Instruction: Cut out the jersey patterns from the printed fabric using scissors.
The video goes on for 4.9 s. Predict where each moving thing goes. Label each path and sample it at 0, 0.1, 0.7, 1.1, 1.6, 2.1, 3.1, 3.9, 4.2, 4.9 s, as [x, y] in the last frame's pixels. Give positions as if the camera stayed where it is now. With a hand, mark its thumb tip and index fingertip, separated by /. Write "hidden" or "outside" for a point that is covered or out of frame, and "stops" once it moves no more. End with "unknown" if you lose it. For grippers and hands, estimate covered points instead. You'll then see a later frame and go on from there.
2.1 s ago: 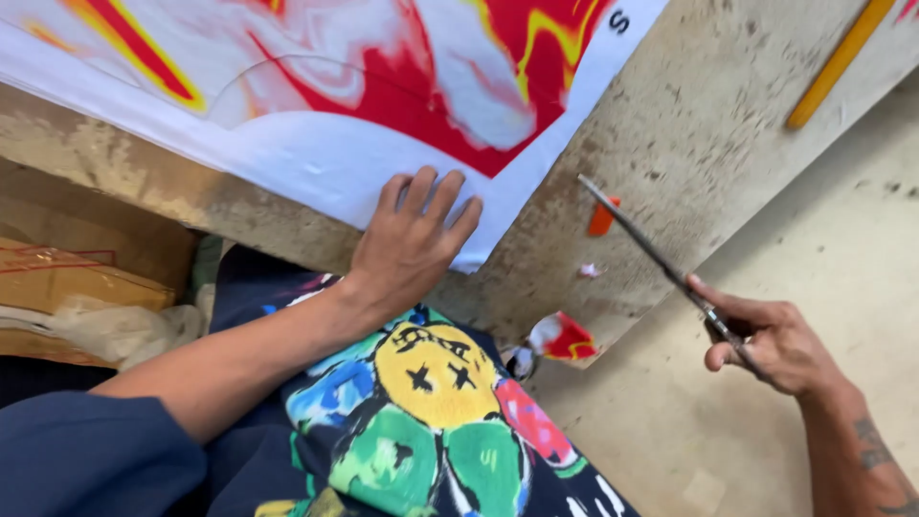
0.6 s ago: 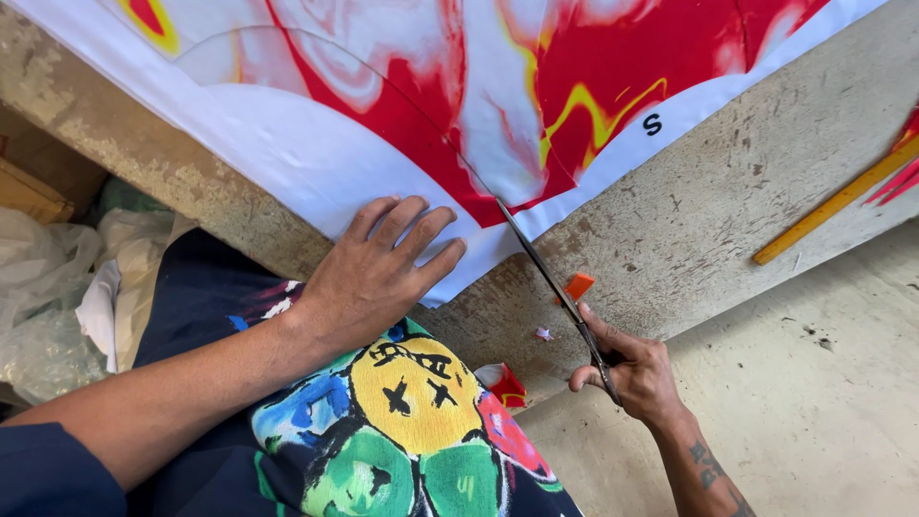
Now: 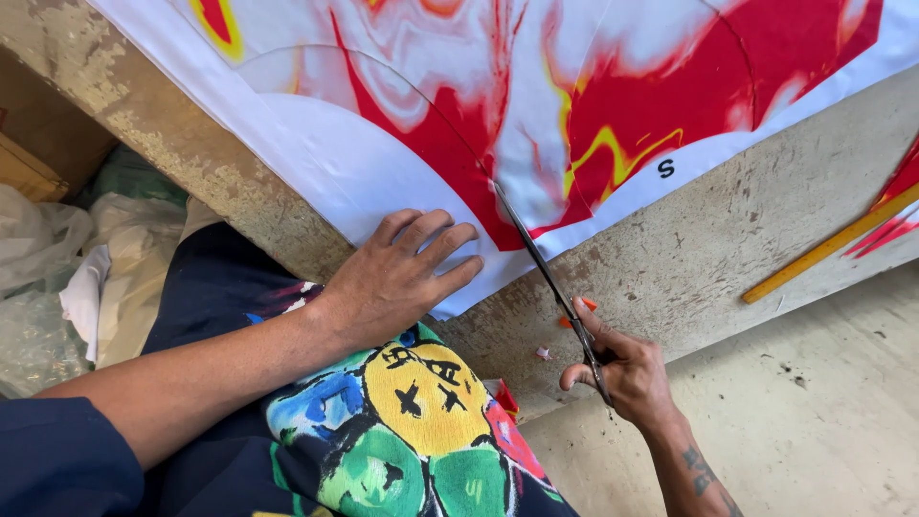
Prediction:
large metal scissors: [569, 310] [565, 306] [564, 255] [582, 242] [591, 195] [614, 160] [615, 16] outside outside [463, 230]
curved red and white fabric offcut: [395, 172] [395, 172] [395, 172] [395, 172] [395, 172] [395, 172] [395, 173] [369, 176] [402, 186] [168, 307]
left hand: [438, 267]/[484, 257] [439, 267]/[484, 257] [445, 267]/[471, 262] [422, 240]/[408, 177] [404, 226]/[393, 185] [398, 212]/[387, 180] [400, 218]/[380, 180] [370, 198]/[370, 180] [414, 223]/[382, 183] [136, 279]/[128, 274]
right hand: [563, 380]/[579, 307] [564, 383]/[577, 303] [573, 340]/[573, 258] [595, 321]/[593, 238] [613, 268]/[591, 189] [644, 223]/[614, 145] [688, 91]/outside [616, 52]/outside [593, 61]/outside [465, 306]/[484, 221]

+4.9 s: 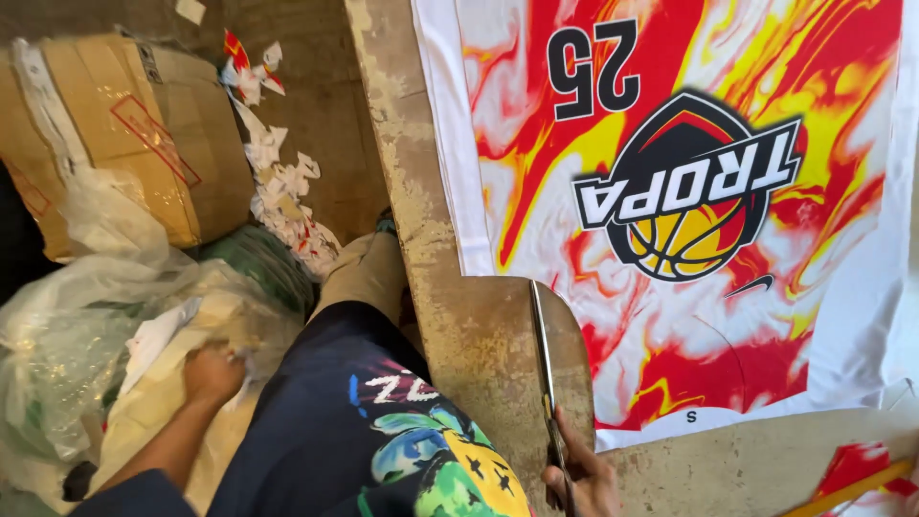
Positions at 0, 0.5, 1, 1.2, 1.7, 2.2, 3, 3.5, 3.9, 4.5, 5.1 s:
large metal scissors: [550, 409] [513, 360] [501, 354] [503, 357] [492, 310] [485, 275] [485, 214] [477, 178] [468, 114] [462, 111] [455, 36]
left hand: [240, 341]/[230, 334] [482, 236]/[464, 154] [484, 235]/[462, 150] [485, 240]/[459, 150] [484, 251]/[454, 150] [481, 240]/[458, 147] [467, 151]/[438, 28] [457, 46]/outside [443, 17]/outside [446, 33]/outside outside
right hand: [545, 467]/[560, 408] [513, 415]/[517, 361] [488, 402]/[510, 349] [478, 406]/[512, 348] [471, 359]/[504, 311] [455, 322]/[496, 273] [457, 247]/[491, 212] [447, 214]/[495, 166] [445, 143]/[477, 119] [431, 145]/[469, 121] [430, 48]/[462, 43]

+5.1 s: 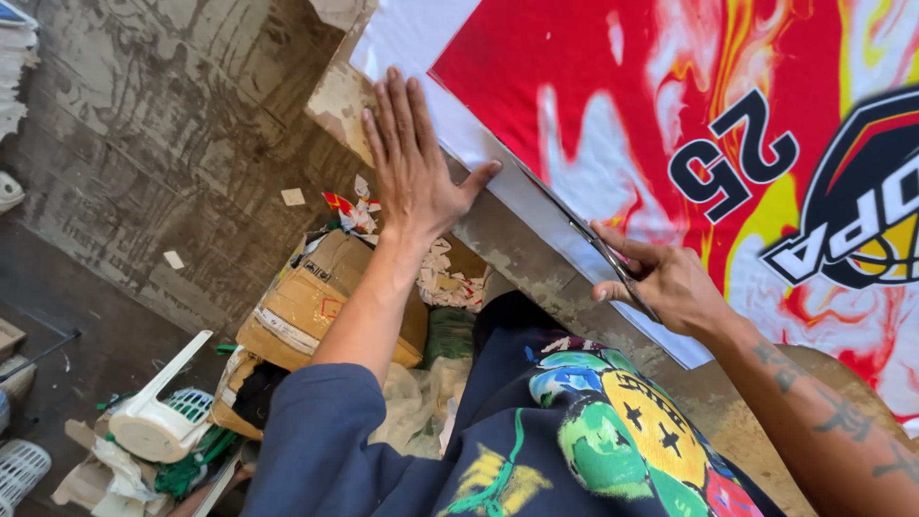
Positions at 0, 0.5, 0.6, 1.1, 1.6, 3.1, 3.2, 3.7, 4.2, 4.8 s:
large metal scissors: [595, 240] [571, 206] [551, 192] [523, 167] [476, 119] [383, 233] [384, 220] [370, 214] [366, 169] [375, 146]
left hand: [508, 158]/[413, 78] [507, 157]/[408, 76] [506, 157]/[406, 77] [510, 163]/[409, 77] [507, 166]/[406, 81] outside outside outside outside outside
right hand: [596, 288]/[593, 222] [563, 255]/[565, 189] [544, 237]/[549, 174] [515, 220]/[531, 159] [484, 186]/[500, 125] [340, 267]/[396, 241] [334, 261]/[392, 237] [310, 250]/[373, 233] [317, 182]/[382, 174] [310, 154]/[388, 151]

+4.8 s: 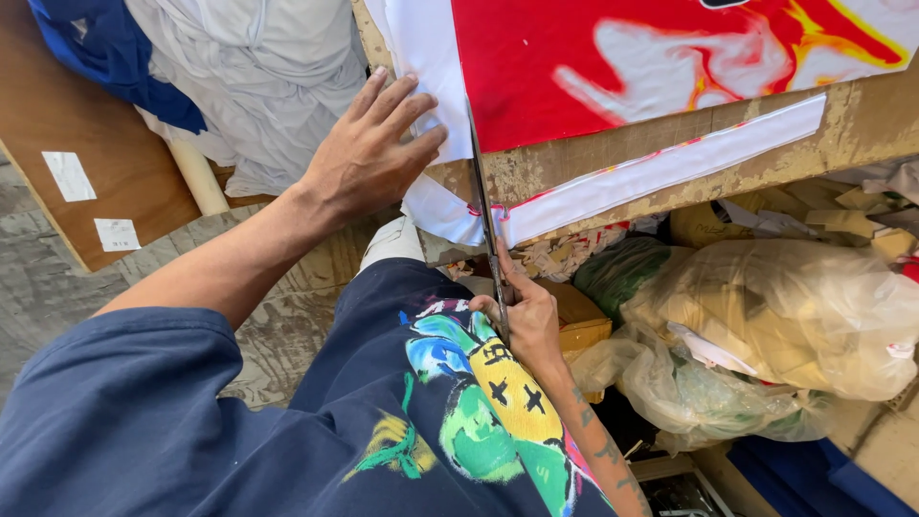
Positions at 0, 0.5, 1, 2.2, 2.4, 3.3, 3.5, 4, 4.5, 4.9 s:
large metal scissors: [491, 247] [481, 204] [480, 203] [468, 109] [461, 69] outside outside outside outside outside
left hand: [431, 143]/[438, 131] [445, 153]/[438, 129] outside [437, 35]/outside [440, 39]/outside outside outside outside outside outside
right hand: [467, 297]/[498, 239] [464, 246]/[490, 190] [464, 249]/[489, 205] [448, 158]/[477, 97] [435, 87]/[472, 55] outside outside outside outside outside

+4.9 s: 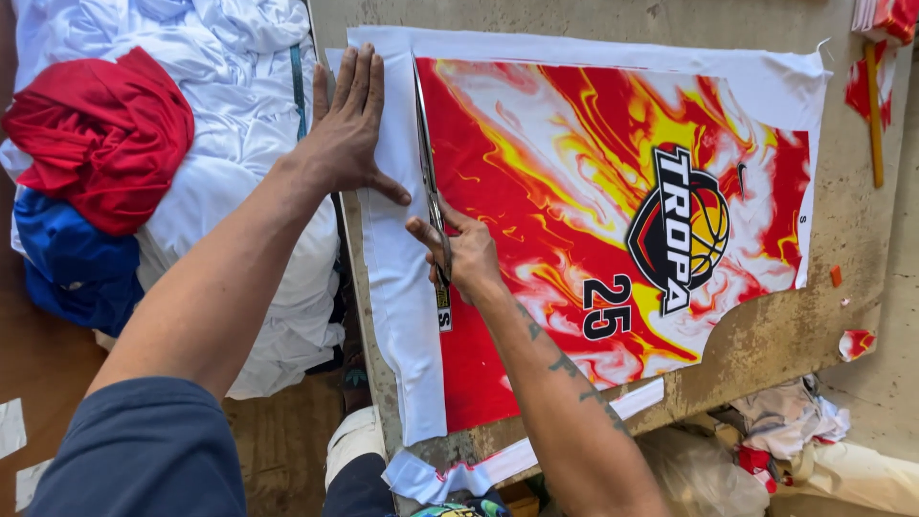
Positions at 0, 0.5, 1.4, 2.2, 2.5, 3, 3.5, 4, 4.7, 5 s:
large metal scissors: [434, 204] [432, 151] [755, 485] [770, 385] [765, 353] [759, 346] [773, 328] [779, 325] [838, 353] [891, 270]
narrow white fabric strip: [517, 457] [517, 457] [683, 417] hidden hidden hidden hidden hidden hidden hidden
wide white fabric strip: [395, 251] [395, 251] [573, 398] hidden hidden hidden hidden hidden hidden hidden
left hand: [411, 207]/[379, 59] [409, 198]/[379, 72] [628, 447]/[639, 443] [773, 294]/[779, 289] [783, 297]/[791, 286] [784, 293]/[786, 283] [791, 290]/[787, 283] [799, 289]/[793, 282] [797, 306]/[780, 286] [818, 300]/[811, 288]
right hand: [411, 217]/[440, 199] [410, 174]/[418, 170] [731, 508]/[763, 484] [771, 404]/[764, 379] [770, 380]/[758, 356] [759, 370]/[752, 346] [774, 349]/[761, 331] [774, 335]/[768, 319] [839, 378]/[835, 342] outside/[888, 266]

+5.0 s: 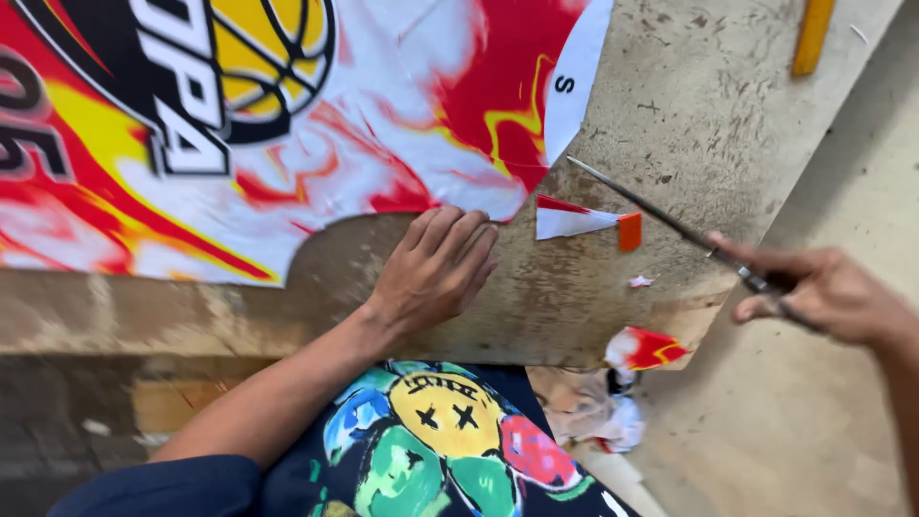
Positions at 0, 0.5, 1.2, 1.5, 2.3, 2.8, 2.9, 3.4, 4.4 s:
large metal scissors: [715, 253] [720, 149] [695, 152] [693, 160] [639, 200] [614, 215] [613, 216] [578, 233] [553, 230]
left hand: [499, 257]/[493, 232] [531, 243]/[520, 207] [529, 239]/[521, 206] [530, 239]/[520, 206] [523, 229]/[517, 206] [517, 230]/[513, 205] [518, 233]/[512, 205] [508, 243]/[500, 210] [443, 180]/[405, 143]
right hand: [744, 324]/[719, 247] [803, 204]/[728, 139] [766, 206]/[702, 138] [763, 222]/[702, 149] [671, 279]/[649, 184] [642, 290]/[622, 202] [642, 294]/[619, 205] [604, 325]/[597, 232] [561, 315]/[564, 224]

